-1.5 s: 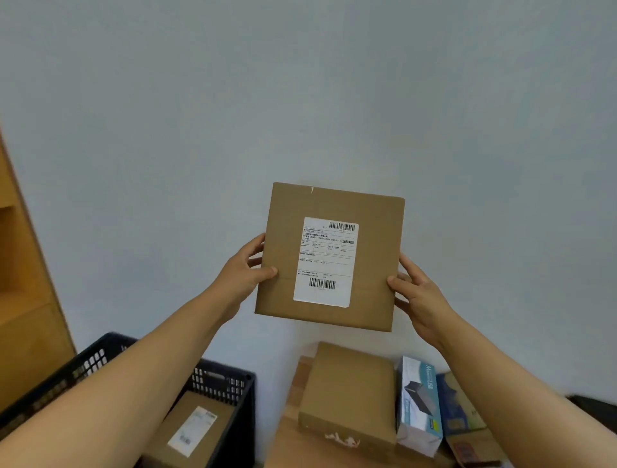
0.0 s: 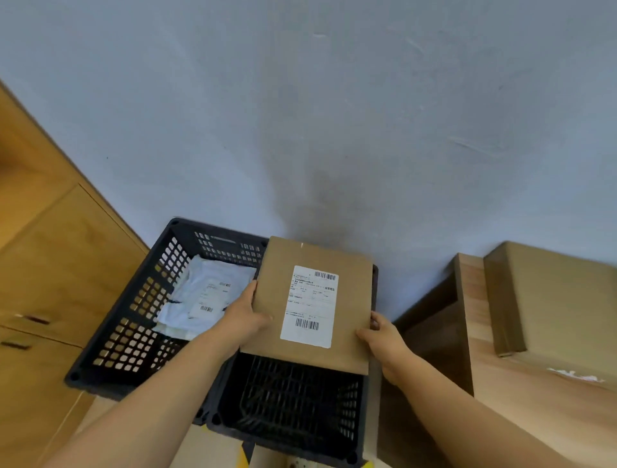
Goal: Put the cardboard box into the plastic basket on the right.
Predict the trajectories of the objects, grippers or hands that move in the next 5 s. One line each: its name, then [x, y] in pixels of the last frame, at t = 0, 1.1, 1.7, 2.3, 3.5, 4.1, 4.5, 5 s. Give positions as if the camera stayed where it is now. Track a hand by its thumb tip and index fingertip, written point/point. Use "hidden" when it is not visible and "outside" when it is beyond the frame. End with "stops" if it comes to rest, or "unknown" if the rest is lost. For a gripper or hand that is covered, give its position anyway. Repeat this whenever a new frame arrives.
flat brown cardboard box with shipping label: [310, 305] [304, 314] [304, 305] [330, 315] stops
square brown cardboard box with label and scuffed side: [559, 311] [559, 311] [559, 311] [559, 311] [559, 311] [551, 313] [516, 324] [562, 281]
left hand: [270, 318]/[262, 281] [276, 319]/[283, 294] [294, 302]/[300, 289] [378, 326]/[389, 318] [602, 418]/[584, 381] [588, 356]/[573, 328] [542, 358]/[512, 332] outside/[600, 314]
right hand: [358, 331]/[361, 314] [325, 324]/[343, 313] [335, 322]/[334, 315] [462, 377]/[456, 364] outside outside outside outside

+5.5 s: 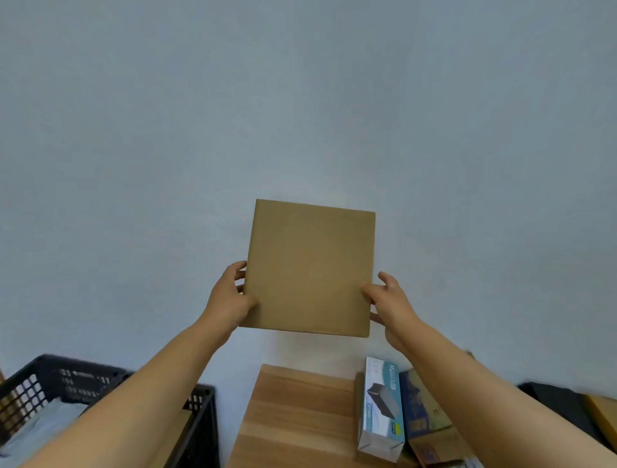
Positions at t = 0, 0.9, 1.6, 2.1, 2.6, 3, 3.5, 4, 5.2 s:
square brown cardboard box with label and scuffed side: [309, 268] [343, 230] [351, 221] [345, 197] [331, 213] [298, 238] [136, 283] [96, 348] [126, 438]
left hand: [251, 298]/[248, 261] [257, 191]/[274, 197] [278, 241]/[285, 204] [341, 242]/[304, 238] [305, 253]/[269, 228] [246, 273]/[221, 245] outside outside [64, 438]/[85, 415]
right hand: [364, 285]/[375, 272] [428, 217]/[394, 221] [411, 251]/[403, 244] [368, 257]/[379, 251] [420, 249]/[443, 229] [353, 283]/[365, 258] [152, 343]/[174, 309] [77, 417]/[114, 383] [116, 452]/[147, 436]

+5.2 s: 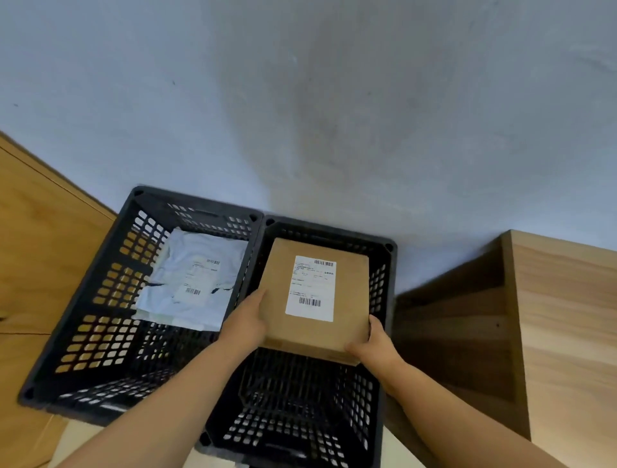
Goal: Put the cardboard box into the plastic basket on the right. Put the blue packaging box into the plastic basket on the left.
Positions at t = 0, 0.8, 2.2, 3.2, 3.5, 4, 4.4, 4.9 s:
square brown cardboard box with label and scuffed side: [314, 298] [309, 285] [325, 288] stops
left hand: [259, 317]/[264, 283] [259, 317]/[272, 281] outside outside outside outside unknown
right hand: [346, 345]/[363, 316] [340, 332]/[357, 311] outside outside outside outside unknown

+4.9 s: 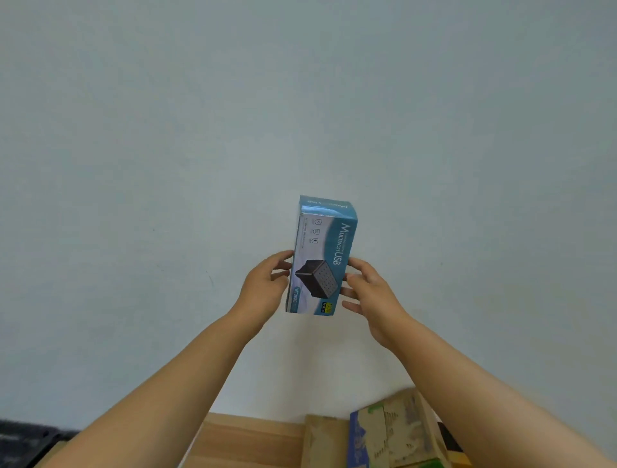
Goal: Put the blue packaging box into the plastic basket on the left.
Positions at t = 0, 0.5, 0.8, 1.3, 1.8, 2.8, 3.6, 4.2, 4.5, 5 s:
blue and white USB charger box: [321, 257] [324, 279] [319, 262] [326, 264] [270, 320] outside outside outside outside outside
left hand: [285, 267]/[292, 246] [280, 248]/[288, 256] [302, 275]/[289, 242] [307, 281]/[294, 240] [245, 343]/[242, 328] outside outside outside outside outside
right hand: [348, 270]/[342, 254] [351, 267]/[341, 274] [345, 271]/[337, 268] [336, 301]/[348, 265] [285, 361]/[294, 324] outside outside outside outside outside

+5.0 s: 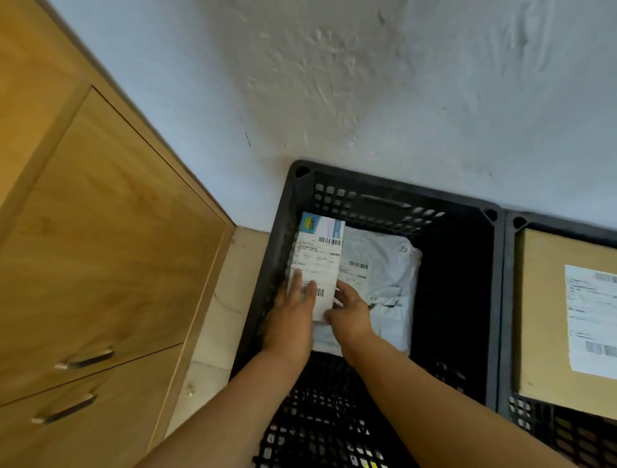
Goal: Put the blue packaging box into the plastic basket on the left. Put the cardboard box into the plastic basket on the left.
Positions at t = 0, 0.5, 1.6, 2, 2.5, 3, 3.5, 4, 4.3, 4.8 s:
left hand: [299, 312]/[310, 272] [311, 306]/[322, 265] [334, 358]/[346, 301] [608, 460]/[616, 376] unknown
right hand: [330, 320]/[330, 282] [364, 337]/[351, 297] [422, 370]/[433, 315] outside unknown

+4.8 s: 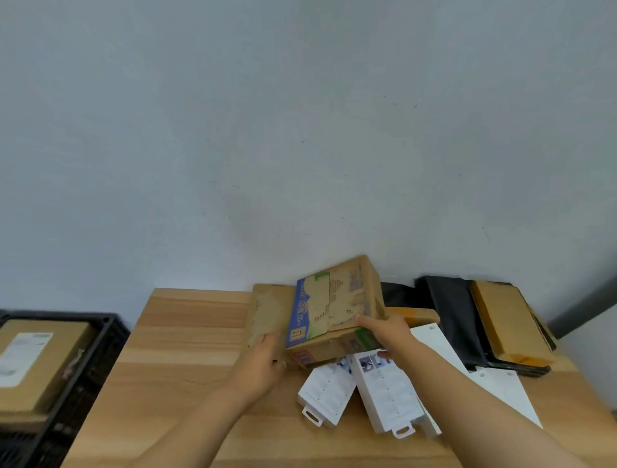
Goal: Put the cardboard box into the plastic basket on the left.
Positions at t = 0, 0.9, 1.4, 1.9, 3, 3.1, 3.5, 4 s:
cardboard box with blue, green and orange print: [335, 311] [302, 250] [249, 189] [241, 160] [249, 84] [249, 79] [244, 71] [269, 129]
left hand: [282, 359]/[285, 328] [229, 244]/[225, 212] [143, 173]/[135, 146] [62, 96]/[110, 132] [118, 137]/[82, 83] [126, 153]/[75, 80] [139, 144]/[34, 45] [129, 148]/[126, 92]
right hand: [353, 318]/[373, 317] [352, 239]/[368, 207] [311, 146]/[323, 141] [322, 104]/[310, 132] [320, 138]/[323, 100] [315, 145]/[327, 95] [313, 116]/[348, 99] [361, 62]/[395, 32]

